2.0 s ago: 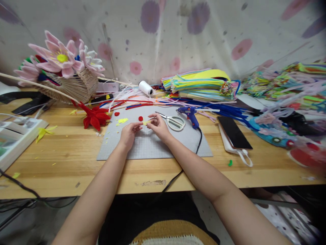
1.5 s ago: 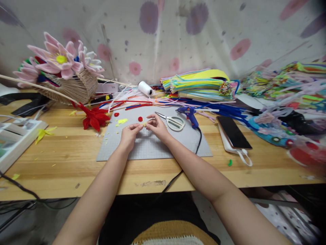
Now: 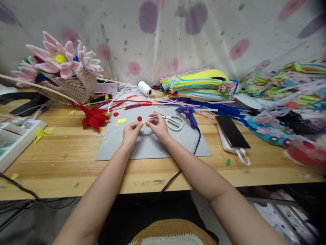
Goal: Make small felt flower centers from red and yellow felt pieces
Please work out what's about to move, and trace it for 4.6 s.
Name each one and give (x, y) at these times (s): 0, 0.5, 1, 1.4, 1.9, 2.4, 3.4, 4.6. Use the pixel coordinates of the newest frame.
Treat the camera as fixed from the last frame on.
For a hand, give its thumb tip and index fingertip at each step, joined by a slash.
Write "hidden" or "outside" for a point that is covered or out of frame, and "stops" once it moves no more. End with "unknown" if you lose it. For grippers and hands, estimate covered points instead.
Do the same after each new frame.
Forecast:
left hand: (144, 123)/(143, 125) (142, 123)/(139, 126) (144, 122)/(143, 122) (144, 124)/(141, 124) (142, 125)/(137, 127) (144, 124)/(143, 124) (143, 122)/(142, 123) (141, 124)/(140, 124)
right hand: (145, 122)/(150, 117) (143, 124)/(147, 118) (143, 125)/(149, 119) (143, 126)/(148, 118) (141, 128)/(145, 120) (143, 127)/(149, 120) (143, 126)/(148, 119) (155, 122)/(157, 121)

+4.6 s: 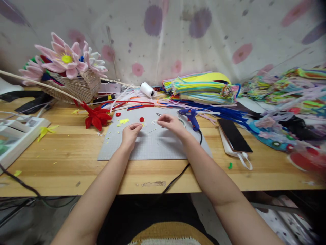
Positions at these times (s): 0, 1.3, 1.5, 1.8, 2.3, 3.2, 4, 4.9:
blue hot glue gun: (190, 115) (165, 122) (164, 123) (164, 124) (164, 123) (165, 123) (190, 111) (191, 115)
right hand: (157, 124)/(160, 122) (162, 128)/(165, 132) (161, 129)/(164, 132) (161, 130)/(162, 131) (161, 129)/(163, 130) (161, 128)/(164, 130) (182, 115)/(184, 119) (164, 128)/(168, 126)

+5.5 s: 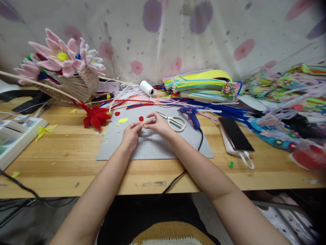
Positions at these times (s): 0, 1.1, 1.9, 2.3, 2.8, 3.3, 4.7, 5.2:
small yellow felt strip: (143, 125) (141, 126) (141, 125) (146, 129) (146, 128) (147, 128) (154, 127) (143, 122)
left hand: (144, 124)/(142, 124) (145, 124)/(134, 122) (146, 124)/(137, 122) (141, 121)/(136, 121) (148, 125)/(143, 124) (143, 122)/(139, 120) (144, 126)/(141, 124) (137, 122)/(136, 123)
right hand: (143, 127)/(147, 118) (143, 130)/(146, 121) (142, 132)/(144, 123) (144, 130)/(149, 122) (145, 130)/(150, 122) (146, 128)/(152, 121) (154, 123)/(154, 122) (143, 122)/(142, 125)

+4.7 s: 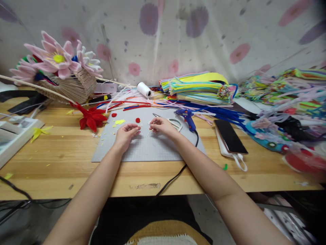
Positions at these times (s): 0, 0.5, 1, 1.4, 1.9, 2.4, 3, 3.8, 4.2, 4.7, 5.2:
small yellow felt strip: (150, 129) (140, 124) (138, 127) (138, 126) (139, 127) (143, 123) (149, 121) (145, 124) (141, 123) (132, 124) (122, 121)
left hand: (140, 128)/(137, 126) (133, 124)/(132, 125) (139, 127)/(138, 127) (136, 123)/(133, 127) (141, 129)/(137, 131) (136, 122)/(133, 127) (124, 123)/(115, 120) (140, 129)/(139, 126) (142, 125)/(141, 120) (132, 120)/(131, 122) (120, 117)/(120, 119)
right hand: (150, 125)/(150, 125) (139, 124)/(138, 127) (138, 126)/(143, 124) (137, 125)/(142, 126) (138, 129)/(141, 128) (142, 122)/(144, 124) (146, 118)/(150, 121) (144, 116)/(146, 119) (140, 118)/(142, 120) (136, 122)/(139, 122) (152, 131)/(149, 128)

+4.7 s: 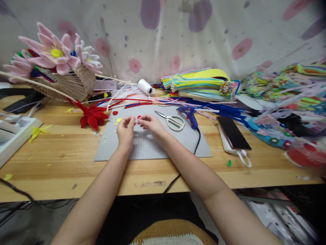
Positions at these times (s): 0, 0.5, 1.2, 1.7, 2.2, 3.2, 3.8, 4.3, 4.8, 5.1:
small yellow felt strip: (135, 122) (124, 119) (142, 125) (143, 124) (141, 126) (130, 121) (144, 127) stops
left hand: (135, 118)/(133, 119) (123, 115)/(122, 117) (145, 127)/(140, 118) (145, 127)/(141, 117) (144, 128)/(142, 127) (134, 120)/(131, 123) (144, 127)/(141, 127) (146, 130)/(145, 130) (146, 131)/(145, 129) (146, 128)/(145, 128)
right hand: (139, 120)/(142, 119) (154, 129)/(151, 126) (144, 128)/(140, 120) (143, 126)/(140, 120) (142, 126)/(138, 122) (146, 118)/(143, 112) (145, 126)/(145, 120) (143, 126)/(144, 120) (142, 126)/(145, 119) (143, 124)/(146, 118)

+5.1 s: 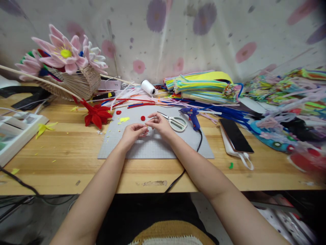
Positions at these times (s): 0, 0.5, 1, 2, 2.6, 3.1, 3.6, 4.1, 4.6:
small yellow felt strip: (146, 125) (139, 122) (137, 120) (123, 122) (115, 125) (113, 125) (110, 123) (109, 124) (141, 121)
white-handled scissors: (174, 122) (174, 122) (172, 119) (132, 127) (120, 127) (117, 126) (115, 126) (135, 112) (169, 115)
left hand: (149, 127)/(148, 127) (141, 123)/(139, 125) (140, 121)/(138, 123) (125, 123)/(124, 124) (119, 128)/(117, 128) (115, 128)/(115, 127) (112, 128)/(111, 128) (112, 125)/(110, 125) (141, 120)/(139, 121)
right hand: (146, 124)/(149, 118) (164, 117)/(166, 114) (177, 124)/(178, 122) (135, 132)/(141, 133) (126, 134)/(134, 134) (123, 134)/(132, 133) (120, 134)/(130, 132) (142, 118)/(147, 118) (172, 120)/(175, 117)

